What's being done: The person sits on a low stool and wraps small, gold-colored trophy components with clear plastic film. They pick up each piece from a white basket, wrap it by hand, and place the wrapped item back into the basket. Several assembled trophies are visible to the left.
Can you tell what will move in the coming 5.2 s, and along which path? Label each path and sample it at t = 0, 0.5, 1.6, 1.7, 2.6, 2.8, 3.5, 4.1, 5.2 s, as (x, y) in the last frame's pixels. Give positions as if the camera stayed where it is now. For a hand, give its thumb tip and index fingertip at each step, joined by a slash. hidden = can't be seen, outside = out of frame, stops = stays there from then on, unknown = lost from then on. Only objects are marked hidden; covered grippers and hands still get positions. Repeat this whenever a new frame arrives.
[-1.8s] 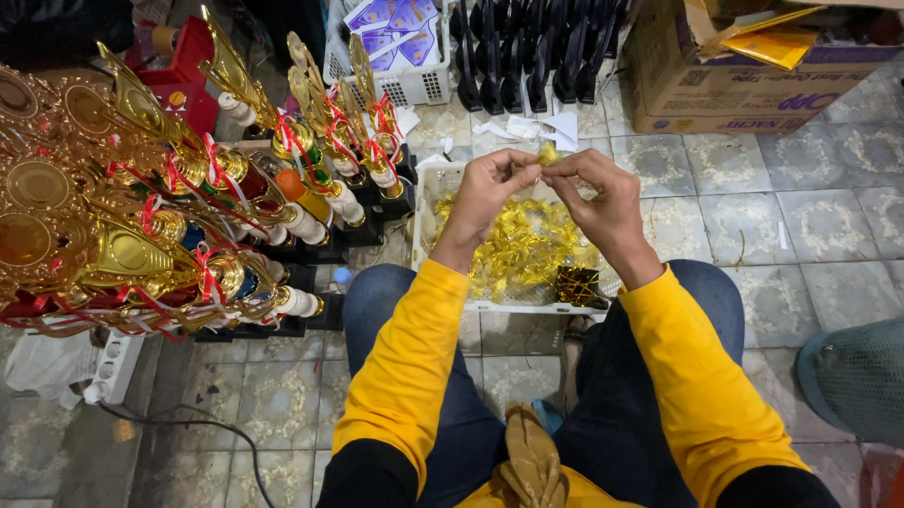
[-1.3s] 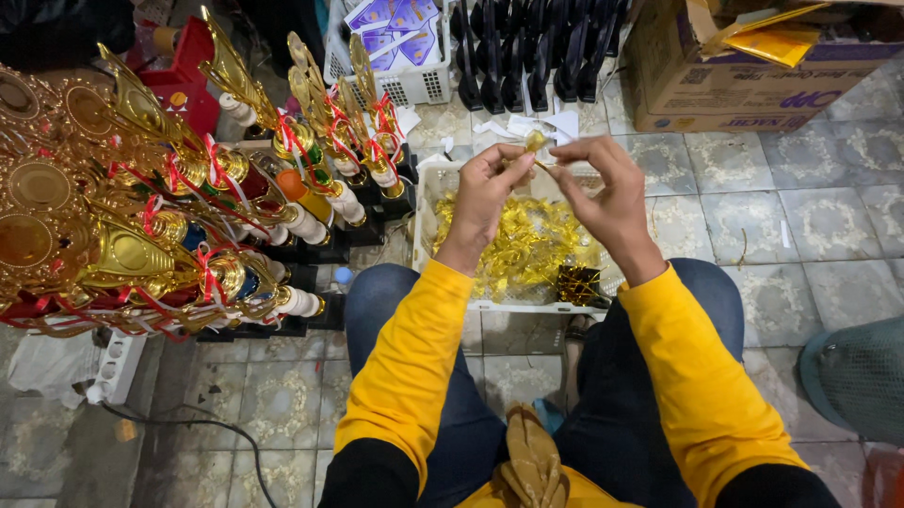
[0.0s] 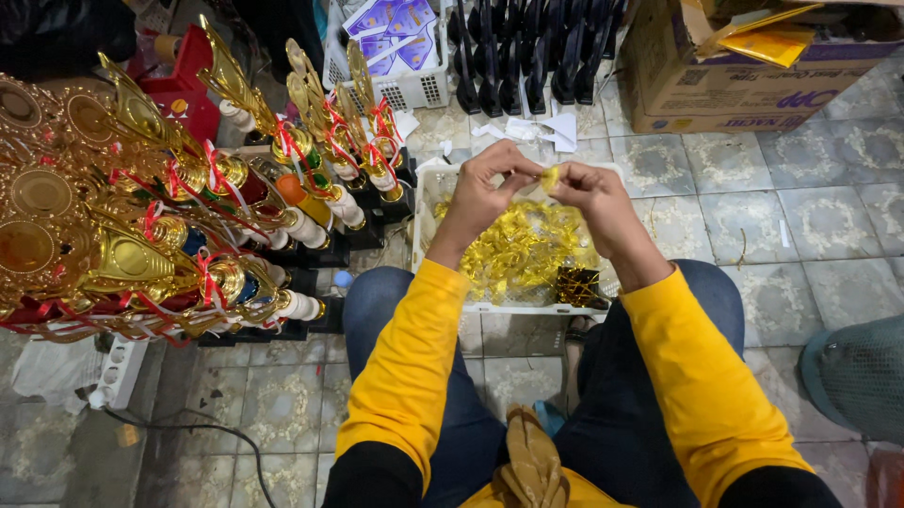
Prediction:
gold ribbon bow with twist tie: (549, 178) (550, 160) (545, 149) (543, 147) (530, 170) (534, 171) (539, 166) (523, 160) hidden
left hand: (534, 174)/(545, 167) (540, 168)/(544, 166) (538, 162)/(543, 163) (538, 161)/(537, 162) (542, 169)/(539, 157) (547, 178)/(548, 163) (547, 174)/(544, 165) (530, 163)/(527, 161) (522, 181)/(511, 154)
right hand: (544, 188)/(544, 190) (558, 167)/(565, 170) (555, 163)/(558, 160) (558, 167)/(570, 147) (549, 177)/(563, 152) (552, 179)/(563, 149) (538, 189)/(553, 168) (524, 187)/(553, 169) (587, 271)/(581, 264)

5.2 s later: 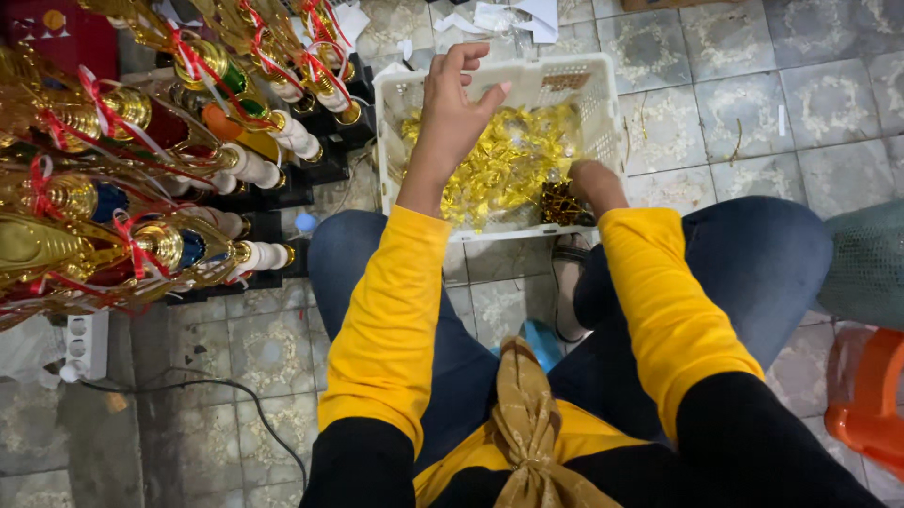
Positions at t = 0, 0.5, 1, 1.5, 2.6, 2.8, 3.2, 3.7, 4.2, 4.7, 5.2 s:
sheer gold ribbon strip: hidden hidden hidden (530, 56) (523, 49) (516, 38) (505, 35) (500, 27) (501, 28) (505, 39) (508, 54)
left hand: (502, 86)/(486, 50) (512, 87)/(500, 56) (512, 85)/(500, 54) (523, 95)/(520, 62) (522, 82)/(512, 66) (520, 71)/(508, 66) (509, 62)/(496, 40) (503, 52)/(501, 46) (512, 69)/(507, 59) (509, 70)/(502, 60) (509, 66)/(496, 56)
right hand: (577, 185)/(569, 177) (531, 172)/(528, 148) (534, 134)/(535, 138) (549, 85)/(548, 72) (547, 62)/(550, 38) (523, 64)/(529, 35) (509, 80)/(521, 49) (513, 62)/(521, 45) (523, 57)/outside (513, 55)/(513, 4) (512, 70)/(512, 29)

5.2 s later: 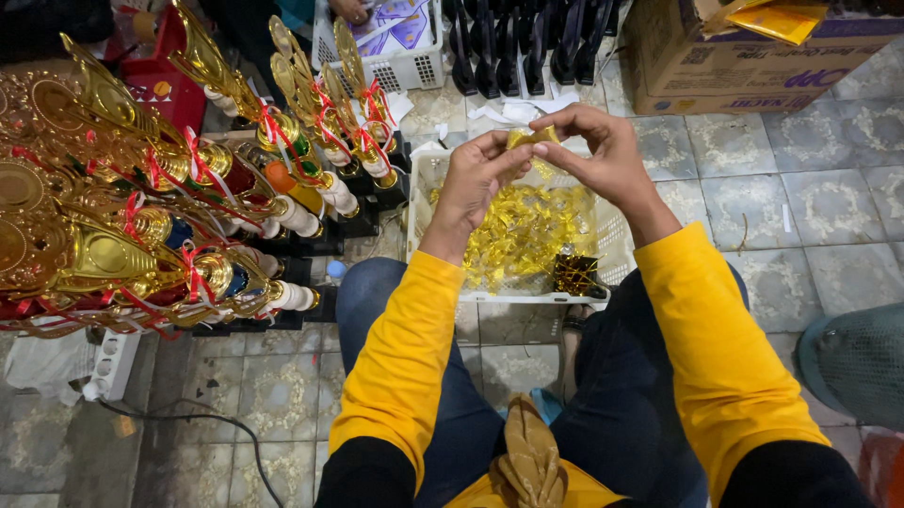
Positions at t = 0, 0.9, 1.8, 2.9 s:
sheer gold ribbon strip: (530, 140) (532, 139) (548, 150) (530, 164)
left hand: (530, 148)/(521, 140) (533, 148)/(521, 143) (546, 159)/(536, 153) (513, 161)/(520, 158)
right hand: (532, 151)/(534, 122) (577, 268)/(578, 271) (587, 231)/(591, 229) (560, 172)/(558, 156)

